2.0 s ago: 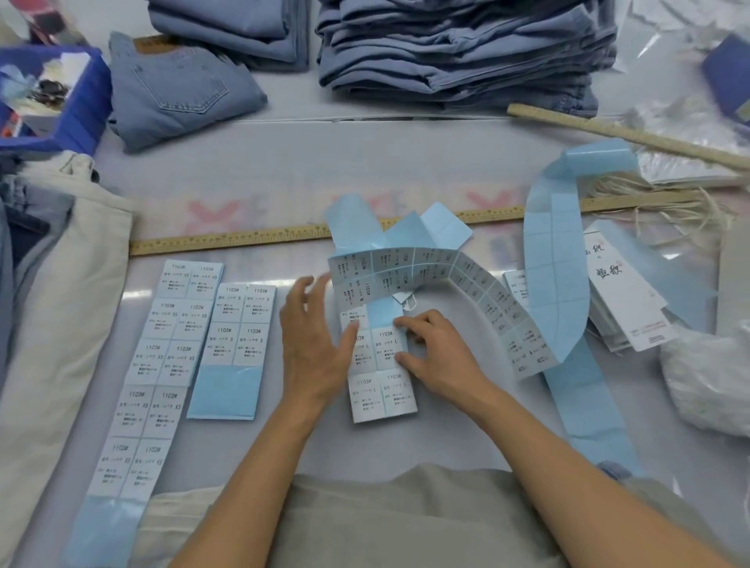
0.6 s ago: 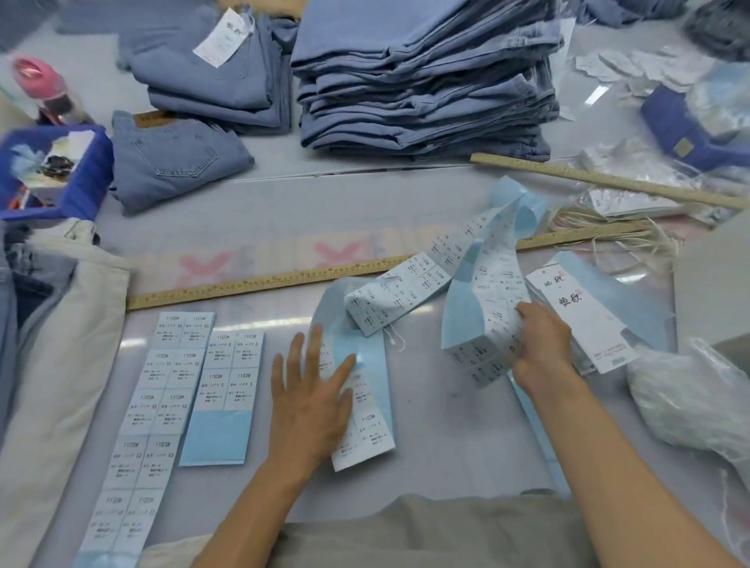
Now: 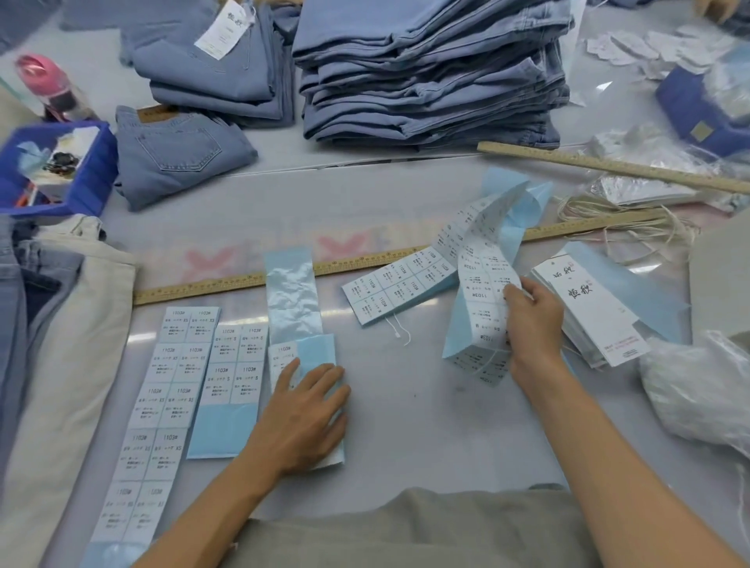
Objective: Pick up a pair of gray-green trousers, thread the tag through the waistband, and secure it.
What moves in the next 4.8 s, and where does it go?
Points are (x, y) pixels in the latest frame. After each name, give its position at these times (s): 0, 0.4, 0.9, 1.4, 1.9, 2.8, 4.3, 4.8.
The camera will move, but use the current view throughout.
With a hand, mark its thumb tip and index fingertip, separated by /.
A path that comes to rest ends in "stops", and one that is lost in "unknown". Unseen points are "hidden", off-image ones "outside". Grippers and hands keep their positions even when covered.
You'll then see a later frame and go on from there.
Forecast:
long label strip with blue backing: (480, 263) (459, 280) (467, 278) (440, 310) (397, 309) (388, 334) (454, 313) (465, 342)
short label strip with blue backing: (302, 357) (310, 343) (298, 355) stops
left hand: (341, 412)/(340, 395) (375, 315)/(358, 299) (377, 309)/(353, 293) (366, 331)/(364, 332) (323, 423)/(324, 408) (324, 495)/(320, 443) (392, 384)/(387, 363) (387, 449)/(394, 409)
right hand: (510, 287)/(508, 276) (492, 328)/(492, 314) (522, 327)/(523, 309) (480, 313)/(476, 296) (429, 312)/(426, 325) (423, 376)/(383, 396) (420, 379)/(427, 380) (464, 327)/(465, 322)

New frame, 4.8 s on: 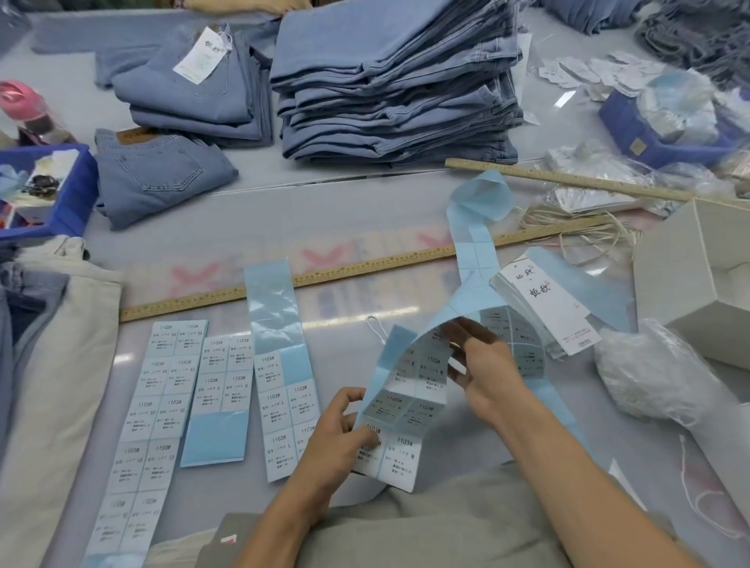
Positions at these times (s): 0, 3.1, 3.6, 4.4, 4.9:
long label strip with blue backing: (439, 340) (434, 333) (360, 358) (311, 349) (308, 410)
left hand: (373, 440)/(378, 404) (346, 435)/(351, 400) (201, 429)/(215, 405) (388, 324)/(378, 294) (354, 438)/(369, 414)
right hand: (437, 326)/(438, 321) (485, 287)/(486, 264) (495, 337)/(497, 288) (438, 387)/(425, 370) (461, 327)/(455, 333)

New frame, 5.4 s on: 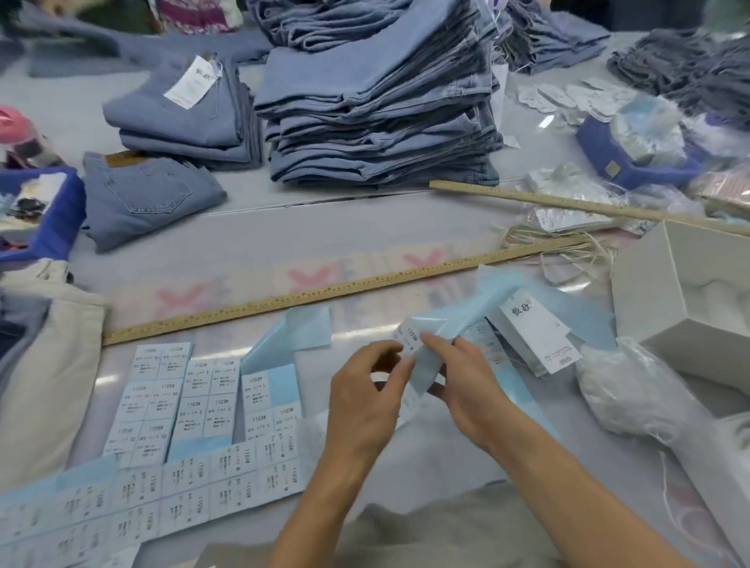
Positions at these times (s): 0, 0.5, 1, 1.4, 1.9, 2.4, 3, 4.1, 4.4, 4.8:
long label strip with blue backing: (264, 468) (217, 498) outside outside outside (733, 519) stops
small white size sticker: hidden hidden hidden hidden (360, 471) (220, 426) (428, 551) (690, 504) (689, 502) (696, 504)
white brand hang tag: (539, 330) (539, 330) (539, 330) (539, 330) (539, 330) (539, 330) (539, 330) (539, 330) (560, 322) (556, 318)
left hand: (412, 357)/(409, 346) (386, 385)/(391, 376) (384, 435)/(394, 425) (375, 456)/(368, 453) (356, 461)/(362, 465) (201, 441)/(209, 440) (407, 495)/(414, 539) (561, 373)/(553, 355) (563, 357)/(550, 364) (555, 348)/(549, 355)
right hand: (424, 332)/(407, 332) (411, 377)/(383, 396) (408, 427)/(382, 451) (385, 447)/(371, 495) (369, 463)/(368, 445) (463, 392)/(465, 379) (446, 518)/(448, 520) (691, 525)/(719, 507) (692, 527)/(693, 510) (698, 531)/(698, 513)

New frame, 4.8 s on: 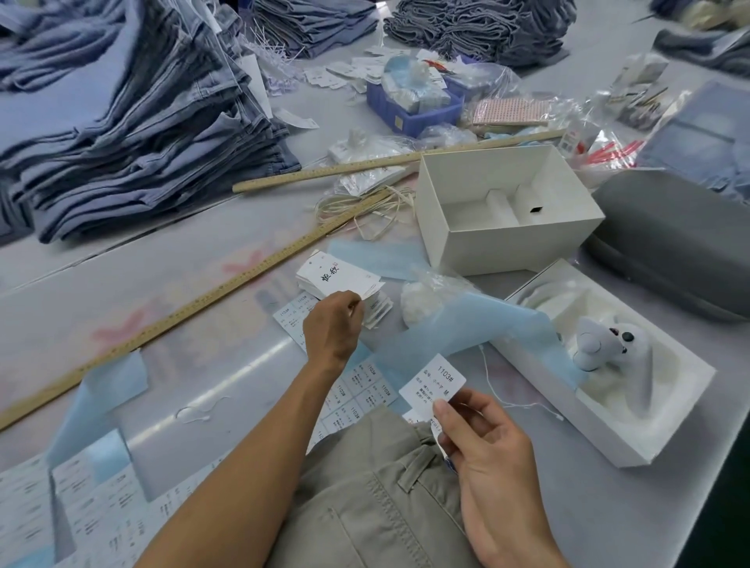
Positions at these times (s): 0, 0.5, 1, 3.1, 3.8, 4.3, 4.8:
white brand hang tag: (340, 276) (348, 272) (347, 272) (446, 361) (468, 374) (483, 383) (485, 346)
white brand hang tag: hidden (316, 271) (324, 268) (484, 393) stops
left hand: (359, 302)/(357, 309) (359, 301)/(357, 286) (361, 295)/(361, 291) (409, 356)/(423, 353) unknown
right hand: (433, 408)/(439, 392) (434, 407)/(440, 392) (434, 406)/(441, 393) (432, 416)/(438, 393) (441, 412)/(437, 391) (441, 413)/(435, 394) (443, 423)/(437, 396)

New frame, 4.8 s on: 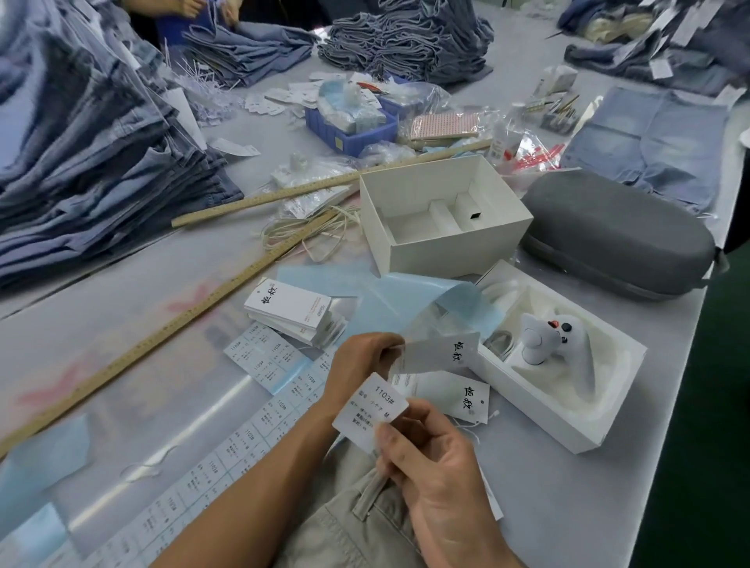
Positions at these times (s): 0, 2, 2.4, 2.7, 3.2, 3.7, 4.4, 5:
small white size sticker: (370, 412) hidden outside outside outside outside outside outside
white brand hang tag: (436, 353) hidden outside outside outside outside outside (349, 558)

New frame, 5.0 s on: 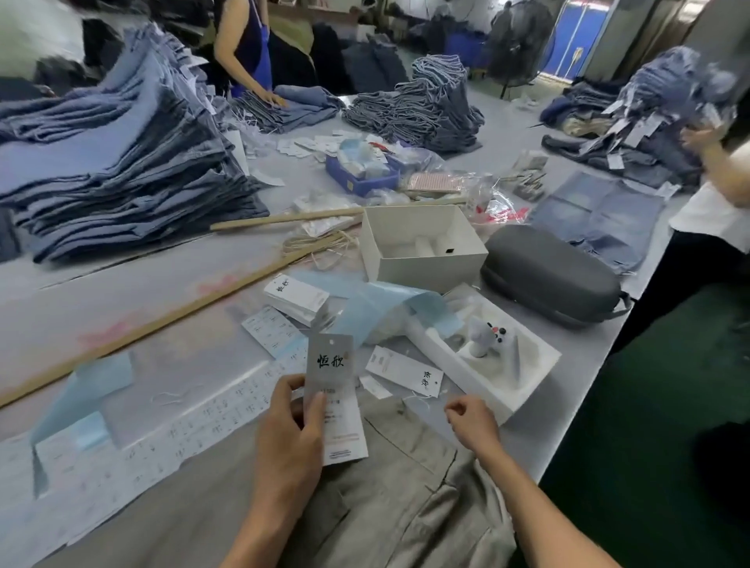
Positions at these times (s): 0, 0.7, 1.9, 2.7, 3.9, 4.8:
small white size sticker: (334, 412) (338, 406) (261, 479) hidden outside hidden
white brand hang tag: (335, 398) (341, 400) (257, 452) (201, 465) (164, 566) outside
white tag string: (428, 404) (411, 401) (258, 453) (196, 480) (139, 472) (38, 526)
left hand: (322, 390)/(321, 379) (330, 397)/(333, 382) (248, 442)/(267, 437) (220, 473)/(225, 465) (159, 518)/(140, 469) (26, 530)/(37, 533)
right hand: (450, 417)/(442, 417) (414, 400)/(416, 406) (283, 461)/(281, 464) (206, 471)/(200, 476) (158, 490)/(138, 484) (150, 497)/(130, 478)

